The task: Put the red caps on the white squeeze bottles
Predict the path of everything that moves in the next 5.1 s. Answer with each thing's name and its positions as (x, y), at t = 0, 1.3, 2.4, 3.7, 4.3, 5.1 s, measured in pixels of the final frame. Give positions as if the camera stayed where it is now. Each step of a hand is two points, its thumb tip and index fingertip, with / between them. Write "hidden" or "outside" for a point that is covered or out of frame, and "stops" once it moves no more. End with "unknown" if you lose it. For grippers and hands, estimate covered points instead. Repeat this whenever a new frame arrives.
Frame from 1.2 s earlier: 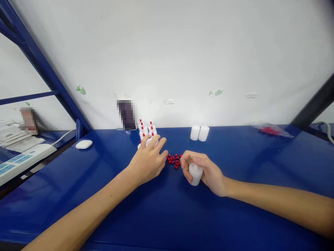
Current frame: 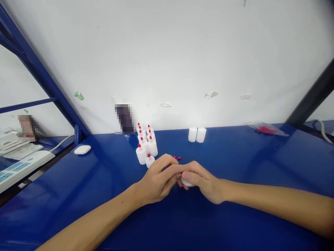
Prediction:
stack of white nozzle tops: (187, 182) (190, 181) (194, 174) hidden hidden hidden
left hand: (178, 174)/(188, 171) (148, 148)/(146, 149) (161, 162)/(162, 163) (183, 175)/(191, 176) (182, 181)/(191, 178) (180, 178)/(192, 174)
right hand: (181, 174)/(184, 189) (178, 169)/(180, 184) (186, 164)/(187, 177) (179, 176)/(181, 179) (182, 180)/(188, 187) (182, 176)/(180, 190)

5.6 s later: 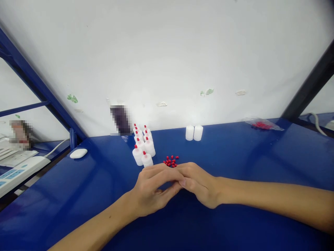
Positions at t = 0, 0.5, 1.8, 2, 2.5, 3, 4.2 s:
stack of white nozzle tops: hidden hidden hidden (191, 177) (182, 183) (186, 180) hidden
left hand: (181, 183)/(183, 182) (183, 187)/(189, 189) (154, 162)/(160, 158) (166, 174)/(170, 172) (163, 164)/(164, 164) (173, 178)/(179, 178) (181, 196)/(191, 193)
right hand: (178, 180)/(181, 192) (179, 188)/(181, 191) (180, 168)/(188, 178) (182, 169)/(188, 180) (173, 185)/(175, 195) (178, 187)/(190, 188) (176, 194)/(184, 190)

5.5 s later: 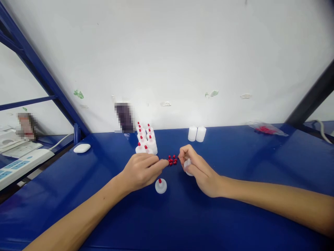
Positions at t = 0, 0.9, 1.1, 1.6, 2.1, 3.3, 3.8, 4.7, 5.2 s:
stack of white nozzle tops: (188, 167) (208, 121) (204, 123) hidden hidden hidden hidden hidden hidden
stack of white nozzle tops: (201, 134) (201, 134) (201, 134) (206, 144) (196, 184) (199, 173) (196, 177) (209, 178) (211, 176)
small red cap: hidden hidden hidden hidden hidden hidden (174, 154) (201, 163) hidden
left hand: (161, 165)/(168, 165) (163, 164)/(175, 162) (162, 164)/(176, 160) (169, 166)/(172, 163) (174, 168)/(175, 167) (179, 171)/(180, 172) (170, 159)/(176, 157) (203, 165)/(202, 145) (212, 175)/(213, 165)
right hand: (187, 165)/(184, 163) (206, 118)/(203, 114) (202, 119)/(201, 115) (205, 132)/(204, 133) (196, 180)/(200, 183) (194, 171)/(190, 174) (188, 176)/(190, 182) (204, 161)/(199, 185) (198, 164)/(204, 184)

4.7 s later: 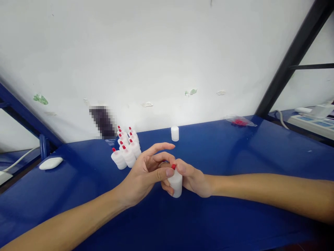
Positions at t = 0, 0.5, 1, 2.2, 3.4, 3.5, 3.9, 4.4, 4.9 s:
stack of white nozzle tops: (176, 185) (181, 181) (175, 181) (173, 181) (167, 195) (167, 196) (169, 193) (168, 188) (173, 185)
white nozzle top: hidden hidden hidden hidden hidden hidden (165, 187) (155, 174) (132, 165)
small red cap: hidden hidden hidden hidden hidden (160, 185) (153, 176) (145, 167) (129, 159)
left hand: (175, 169)/(175, 148) (183, 179)/(184, 168) (136, 156)/(139, 153) (147, 163)/(149, 165) (172, 189)/(175, 188) (167, 187)/(171, 187) (172, 188)/(177, 190) (149, 166)/(153, 167) (133, 156)/(133, 155)
right hand: (175, 165)/(173, 190) (171, 168)/(179, 188) (164, 165)/(172, 185) (167, 164)/(170, 185) (160, 189)/(171, 201) (161, 189)/(173, 200) (160, 186)/(168, 203) (159, 175)/(160, 186) (162, 170)/(170, 189)

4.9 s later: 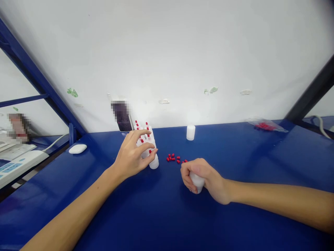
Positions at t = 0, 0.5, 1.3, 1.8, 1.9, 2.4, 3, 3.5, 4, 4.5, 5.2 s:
stack of white nozzle tops: (197, 181) (192, 184) (198, 177) (197, 203) (198, 208) (197, 203) (195, 188) (193, 178) (198, 154) (201, 155) (203, 156)
left hand: (154, 149)/(153, 148) (171, 158)/(165, 157) (171, 164)/(174, 163) (198, 211)/(178, 200) (197, 212)/(178, 202) (192, 206)/(178, 203) (192, 189)/(182, 191) (143, 147)/(141, 151) (147, 148)/(143, 152) (155, 156)/(155, 156) (149, 146)/(155, 145)
right hand: (188, 165)/(193, 185) (185, 182)/(189, 196) (191, 165)/(194, 187) (195, 228)/(187, 217) (193, 230)/(188, 222) (183, 219)/(198, 217) (184, 193)/(191, 200) (177, 181)/(188, 188) (190, 145)/(193, 154) (192, 148)/(194, 155) (193, 147)/(195, 155)

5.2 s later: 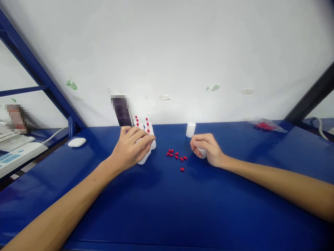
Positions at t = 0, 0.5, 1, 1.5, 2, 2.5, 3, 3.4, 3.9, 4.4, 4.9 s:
stack of white nozzle tops: (202, 152) (197, 150) (199, 151) (193, 152) (190, 165) (190, 171) (185, 170) (192, 160) (193, 158) (192, 158) hidden
white nozzle top: hidden hidden hidden hidden (188, 164) (189, 170) (183, 170) (152, 153) stops
left hand: (149, 140)/(154, 140) (143, 145)/(147, 146) (152, 152)/(158, 149) (181, 172)/(184, 171) (181, 166)/(182, 167) (183, 171)/(184, 174) (176, 173)/(174, 173) (158, 151)/(159, 146) (165, 157)/(166, 157) (159, 159)/(162, 156) (180, 170)/(184, 169)
right hand: (193, 143)/(195, 151) (190, 145)/(191, 151) (189, 144)/(193, 152) (185, 142)/(186, 151) (181, 169)/(189, 170) (179, 174)/(186, 173) (179, 174)/(176, 167) (182, 149)/(184, 160) (184, 146)/(184, 159) (185, 146)/(183, 160) (181, 165)/(184, 169)

